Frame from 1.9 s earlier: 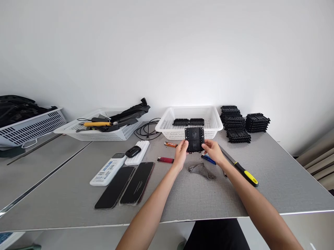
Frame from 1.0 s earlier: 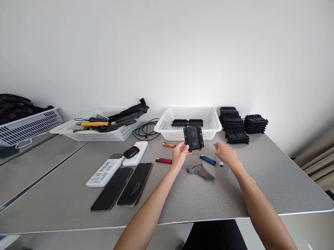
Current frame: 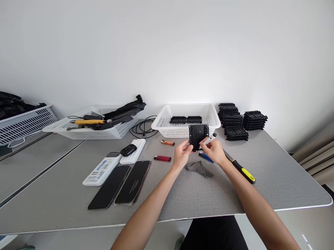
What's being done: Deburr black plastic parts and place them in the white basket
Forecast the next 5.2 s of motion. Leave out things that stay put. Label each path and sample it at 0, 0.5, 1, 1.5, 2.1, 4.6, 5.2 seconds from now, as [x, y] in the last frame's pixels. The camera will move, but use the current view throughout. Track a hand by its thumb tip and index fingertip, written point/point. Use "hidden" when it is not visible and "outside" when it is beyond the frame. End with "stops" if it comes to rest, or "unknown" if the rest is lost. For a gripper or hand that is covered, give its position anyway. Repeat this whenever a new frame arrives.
black plastic plate: [199, 136] [198, 136] [198, 135] [197, 137] [202, 140] [194, 126] [179, 101]
white marker pen: [210, 140] [212, 139] [211, 147] [211, 145] [213, 140] [217, 158] [217, 158]
left hand: [194, 145]/[193, 140] [194, 145]/[193, 140] [194, 145]/[193, 141] [194, 145]/[194, 141] [198, 148]/[198, 143] [184, 127]/[185, 125] [168, 98]/[166, 97]
right hand: [200, 143]/[201, 147] [202, 143]/[203, 146] [202, 145]/[204, 145] [203, 142]/[205, 143] [208, 138]/[206, 134] [209, 101]/[207, 88] [187, 98]/[189, 102]

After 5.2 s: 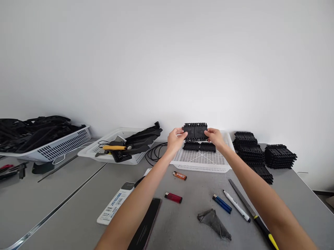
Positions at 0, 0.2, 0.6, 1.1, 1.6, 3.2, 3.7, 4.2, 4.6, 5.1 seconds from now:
black plastic plate: [195, 132] [190, 140] [191, 154] [190, 156] [190, 156] [192, 174] stops
black plastic plate: [261, 172] [261, 172] [261, 172] [261, 172] [261, 172] [257, 171] [257, 172] [256, 170] [249, 170] [219, 159]
left hand: [186, 132]/[183, 129] [182, 137]/[181, 136] [187, 151]/[184, 149] unknown
right hand: [204, 131]/[206, 136] [199, 140]/[199, 143] [195, 155]/[198, 155] [194, 157]/[197, 157] [200, 152]/[200, 149] [260, 178]/[253, 172] [258, 176]/[253, 173] [261, 187]/[246, 178] [246, 185]/[230, 173] [224, 192]/[220, 183]

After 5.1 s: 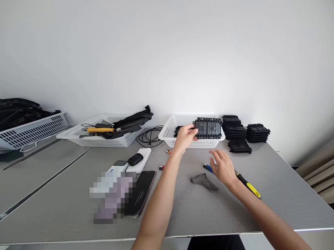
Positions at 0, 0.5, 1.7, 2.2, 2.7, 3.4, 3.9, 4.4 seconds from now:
black plastic plate: [208, 128] [203, 122] [207, 123] [206, 121] [212, 125] [216, 127] [212, 127] [208, 124]
blue lighter: [208, 167] [208, 166] [228, 122] [205, 134] [203, 139] [205, 139] [207, 136] [216, 132]
left hand: [201, 128]/[199, 125] [195, 123]/[193, 120] [197, 129]/[198, 122] [197, 128]/[198, 122] [200, 131]/[204, 125] [202, 133]/[207, 129] [202, 132]/[204, 127] [198, 129]/[199, 123]
right hand: [212, 158]/[208, 152] [210, 167]/[210, 170] [221, 120]/[222, 122] [206, 123]/[202, 135] [203, 131]/[204, 139] [206, 131]/[207, 138] [209, 130]/[210, 135] [218, 126]/[218, 132]

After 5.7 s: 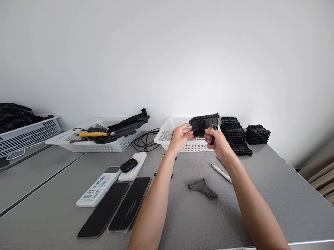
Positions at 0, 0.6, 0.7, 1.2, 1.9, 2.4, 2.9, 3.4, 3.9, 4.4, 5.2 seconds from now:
black plastic plate: [205, 124] [206, 125] [206, 125] [207, 135] [203, 131] [207, 133] [208, 134] [205, 133] [201, 130] [199, 125] [202, 126]
blue lighter: [213, 135] [229, 126] [229, 126] [223, 126] [207, 138] [207, 141] [209, 140] [211, 138] [208, 137] [222, 129] [216, 134]
left hand: [196, 131]/[196, 126] [201, 132]/[198, 127] [199, 130]/[199, 129] [201, 134]/[202, 129] [197, 133]/[198, 129] [199, 135]/[203, 129] [200, 136]/[204, 130] [197, 135]/[200, 128] [196, 133]/[197, 129] [196, 132]/[193, 127] [194, 130]/[193, 127]
right hand: [205, 130]/[211, 134] [216, 124]/[224, 129] [216, 125]/[224, 128] [213, 129]/[220, 130] [206, 128]/[206, 137] [206, 132]/[207, 140] [207, 132]/[208, 138] [211, 129]/[212, 136] [207, 126]/[207, 135] [209, 128]/[217, 130] [214, 122]/[213, 132]

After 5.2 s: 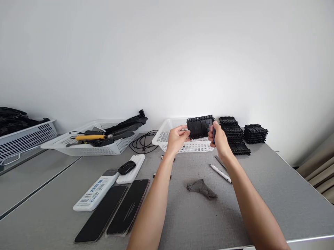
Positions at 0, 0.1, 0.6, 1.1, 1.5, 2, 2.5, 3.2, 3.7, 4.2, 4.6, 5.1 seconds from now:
black plastic plate: [200, 126] [201, 126] [208, 129] [210, 131] [206, 129] [203, 128] [205, 128] [197, 124] [203, 129] [201, 128] [205, 128] [206, 130]
blue lighter: [214, 134] [207, 139] [201, 142] [203, 143] [207, 140] [217, 135] [208, 139] [217, 133] [223, 128] [221, 133] [206, 140] [207, 140]
left hand: [193, 131]/[191, 128] [193, 131]/[192, 128] [196, 133]/[197, 129] [198, 133]/[200, 130] [195, 132]/[196, 129] [191, 131]/[191, 127] [194, 132]/[194, 128] [190, 130]/[188, 127] [196, 129]/[194, 129] [196, 134]/[194, 130] [199, 137]/[196, 134] [199, 138]/[196, 135]
right hand: [212, 123]/[212, 132] [204, 126]/[205, 136] [200, 132]/[201, 142] [202, 134]/[203, 141] [207, 132]/[208, 139] [219, 128]/[219, 135] [208, 131]/[209, 138] unknown

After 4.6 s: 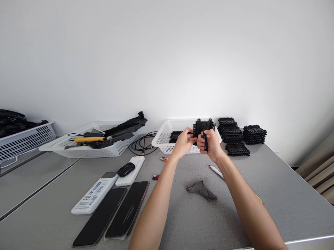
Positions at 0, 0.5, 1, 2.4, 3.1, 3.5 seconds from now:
black plastic plate: [204, 129] [205, 131] [204, 131] [201, 123] [198, 121] [202, 122]
blue lighter: [205, 141] [206, 141] [210, 139] [227, 129] [217, 130] [202, 141]
left hand: [198, 138]/[195, 135] [198, 139]/[196, 136] [198, 139]/[195, 136] [191, 128]/[193, 125] [192, 131]/[190, 124] [196, 132]/[193, 127]
right hand: [203, 132]/[205, 141] [206, 133]/[207, 140] [211, 131]/[211, 137] [214, 126]/[222, 131] [217, 121]/[211, 126] [202, 131]/[202, 142]

